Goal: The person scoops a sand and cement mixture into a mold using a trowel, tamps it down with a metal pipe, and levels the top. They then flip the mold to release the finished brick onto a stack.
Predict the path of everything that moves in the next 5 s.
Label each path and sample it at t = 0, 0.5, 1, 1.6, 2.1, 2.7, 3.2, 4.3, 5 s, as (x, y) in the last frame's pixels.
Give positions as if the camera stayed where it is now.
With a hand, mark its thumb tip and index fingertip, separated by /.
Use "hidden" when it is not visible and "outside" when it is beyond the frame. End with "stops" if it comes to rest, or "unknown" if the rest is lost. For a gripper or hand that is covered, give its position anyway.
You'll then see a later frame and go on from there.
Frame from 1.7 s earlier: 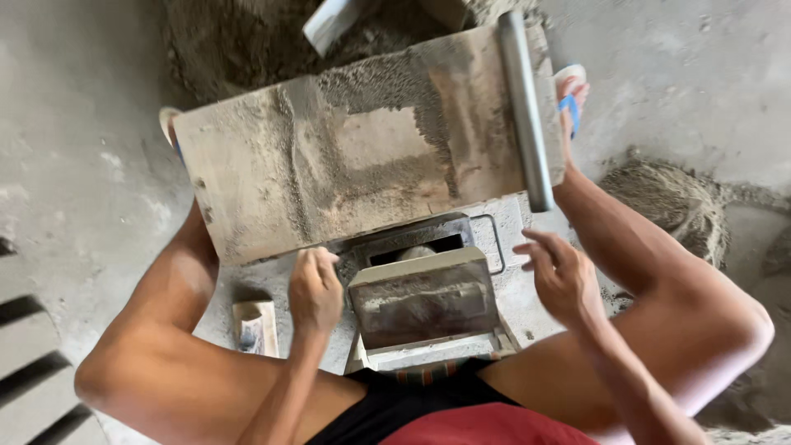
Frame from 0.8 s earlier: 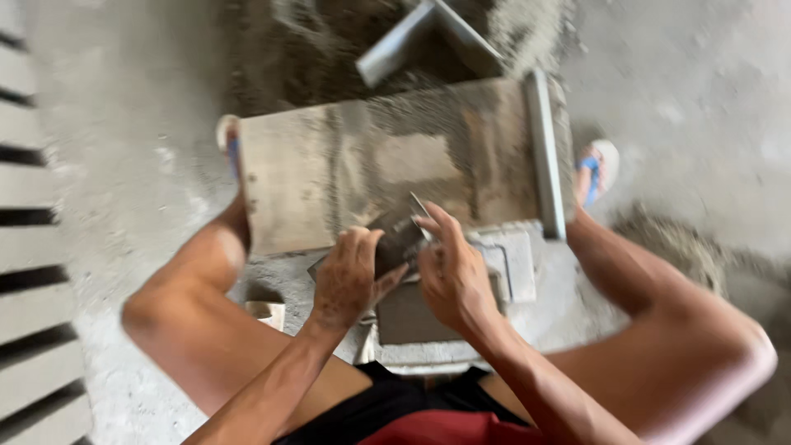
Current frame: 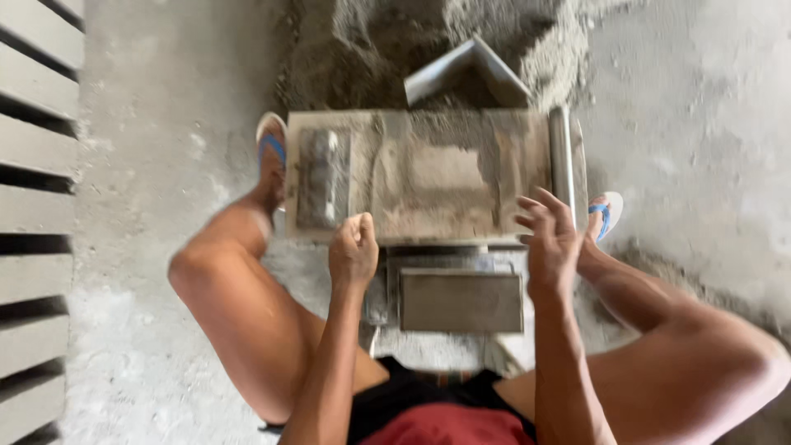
fresh gray cement brick: (461, 302) (465, 283) outside hidden hidden hidden hidden outside outside
black rectangular base plate: hidden (465, 257) outside hidden hidden hidden hidden outside outside
left hand: (360, 213)/(359, 218) (390, 239)/(409, 259) (120, 18)/(234, 37) unknown
right hand: (531, 211)/(527, 187) (517, 267)/(496, 270) outside unknown

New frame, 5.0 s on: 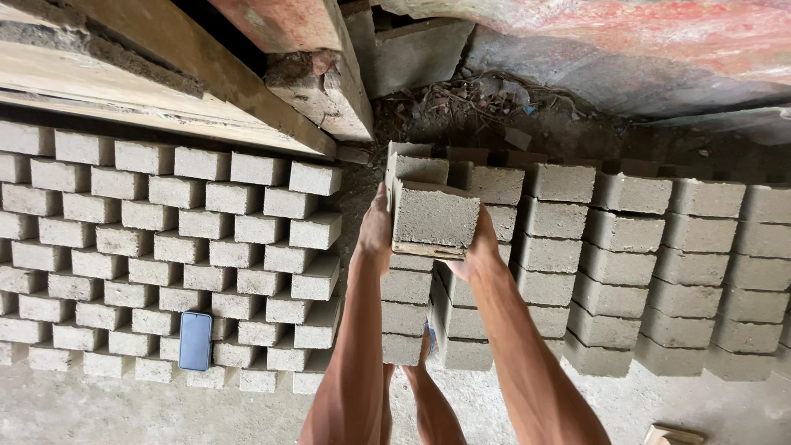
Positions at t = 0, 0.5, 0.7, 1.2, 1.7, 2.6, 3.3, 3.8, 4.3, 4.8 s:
black rectangular base plate: (429, 251) (433, 376) outside outside outside outside outside outside outside outside
left hand: (384, 201)/(388, 189) (380, 372)/(390, 331) outside outside outside outside outside outside outside outside
right hand: (478, 224)/(467, 217) (481, 386)/(470, 344) outside outside outside outside outside outside outside outside

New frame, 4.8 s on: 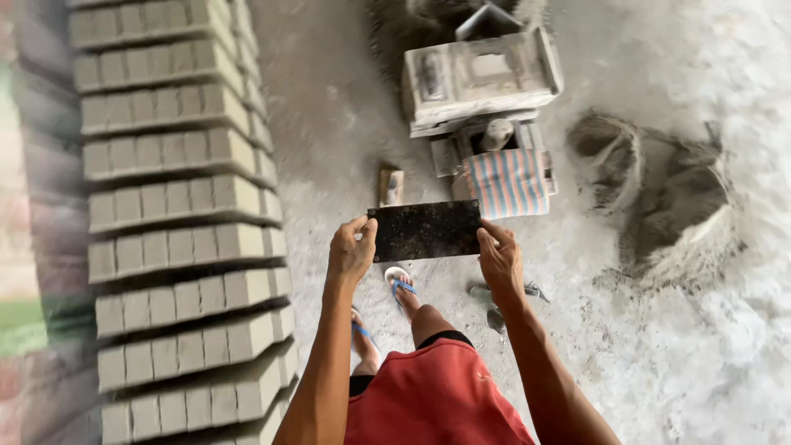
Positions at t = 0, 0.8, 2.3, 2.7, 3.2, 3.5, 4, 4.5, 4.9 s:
rectangular metal brick mold with handles: (494, 137) (494, 137) (494, 137) (494, 137) (494, 137) (491, 157) (515, 94) (500, 63) (501, 68)
black rectangular base plate: (424, 231) (531, 39) (501, 67) (499, 68) (499, 68) (499, 68) (499, 68) (499, 68) hidden
left hand: (376, 228)/(371, 227) (506, 13)/(489, 23) (498, 69)/(475, 61) (495, 66)/(484, 66) (465, 138)/(458, 140) (453, 155)/(447, 166) (468, 79)/(469, 93) (461, 39)/(453, 52) (482, 21)/(474, 21)
right hand: (483, 235)/(482, 227) (582, 36)/(584, 31) (524, 62)/(528, 53) (534, 62)/(533, 62) (533, 133)/(526, 130) (529, 144)/(530, 147) (564, 73)/(559, 82) (547, 39)/(543, 50) (506, 16)/(508, 13)

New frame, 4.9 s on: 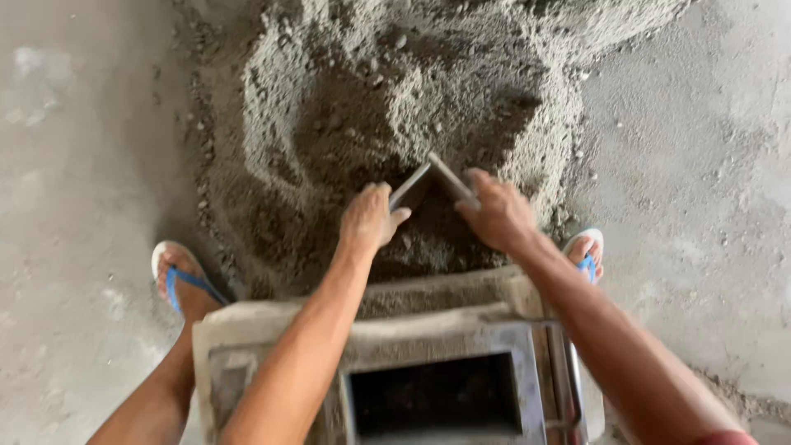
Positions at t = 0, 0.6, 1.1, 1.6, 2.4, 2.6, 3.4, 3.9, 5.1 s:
metal scraper blade: (407, 188) (412, 164) (349, 207) (339, 182) (385, 313) (413, 313) (356, 190) (347, 191) (366, 381)
metal scraper blade: (455, 182) (463, 168) (457, 194) (462, 168) (528, 261) (461, 349) (416, 237) (429, 244) (442, 414)
left hand: (402, 222)/(387, 208) (392, 176)/(394, 178) (350, 224)/(349, 233) (341, 219)/(339, 220) (364, 380)/(362, 365) (382, 363)/(379, 355) (341, 226)/(340, 213) (333, 216)/(334, 202) outside/(352, 423)
right hand: (467, 218)/(475, 199) (474, 178)/(485, 190) (456, 204)/(459, 227) (464, 203)/(454, 218) (571, 370)/(555, 403) (538, 429)/(530, 440) (443, 246)/(435, 240) (436, 240)/(436, 239) outside/(471, 433)

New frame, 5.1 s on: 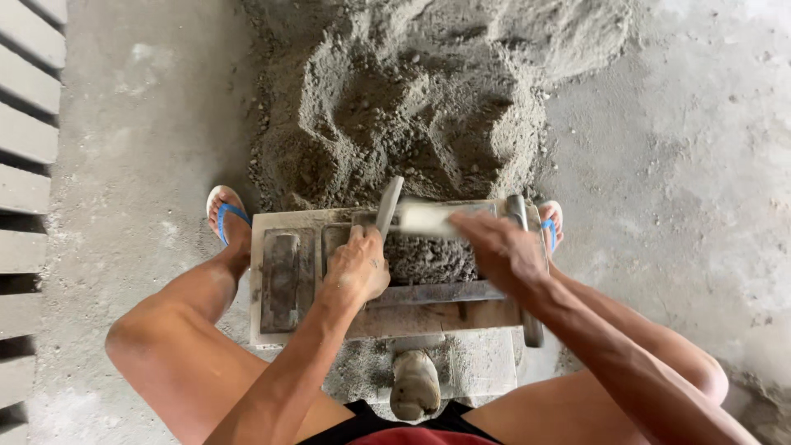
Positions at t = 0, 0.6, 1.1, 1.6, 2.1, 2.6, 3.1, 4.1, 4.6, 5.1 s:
metal scraper blade: (387, 210) (437, 223) (388, 191) (390, 204) (317, 217) (378, 135) (391, 169) stops
metal scraper blade: (435, 220) (429, 306) (432, 234) (466, 286) (567, 241) (474, 129) (451, 159) stops
wooden tamper block with handle: hidden hidden hidden hidden hidden hidden hidden (210, 414) (193, 436) (9, 265)
left hand: (381, 269)/(373, 249) (398, 238)/(420, 231) (375, 248)/(370, 229) (372, 254)/(373, 238) (315, 262)/(313, 239) (372, 150)/(367, 144) (342, 181)/(342, 195) (170, 315)/(171, 312) (243, 413)/(228, 407) (148, 237)/(126, 212)
right hand: (475, 238)/(453, 231) (487, 293)/(464, 299) (480, 239)/(452, 232) (512, 289)/(492, 283) (564, 284)/(571, 284) (483, 144)/(491, 144) (507, 165)/(506, 166) (163, 270)/(161, 269) (191, 358)/(189, 355) (234, 185)/(253, 203)

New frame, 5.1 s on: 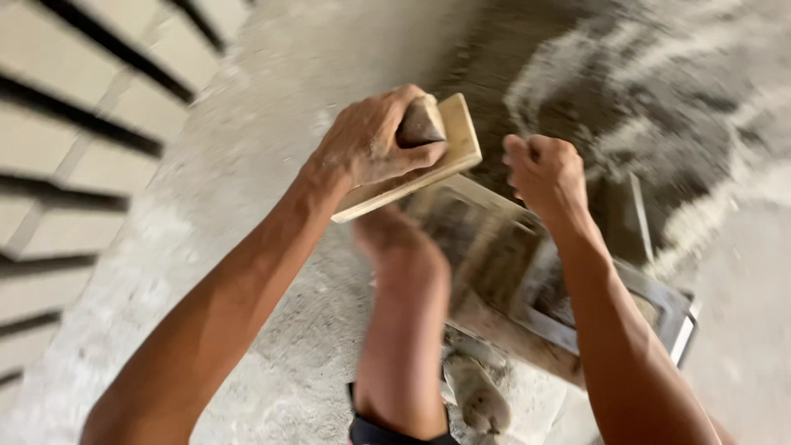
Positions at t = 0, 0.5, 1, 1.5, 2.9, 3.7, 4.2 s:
wooden tamper block with handle: (408, 151) outside (765, 365) (709, 373) (687, 349) (672, 334) (679, 334)
steel pipe: (682, 340) (675, 369) (649, 420) outside outside (633, 377) (635, 378)
left hand: (447, 169)/(424, 126) (719, 375)/(703, 322) (681, 375)/(681, 329) (637, 369)/(658, 315) (557, 338)/(602, 274) (557, 340)/(591, 268) (556, 333)/(593, 271)
right hand: (515, 153)/(509, 177) (656, 412)/(685, 404) (656, 437)/(644, 436) outside outside (676, 380)/(645, 399) (687, 363)/(643, 385)

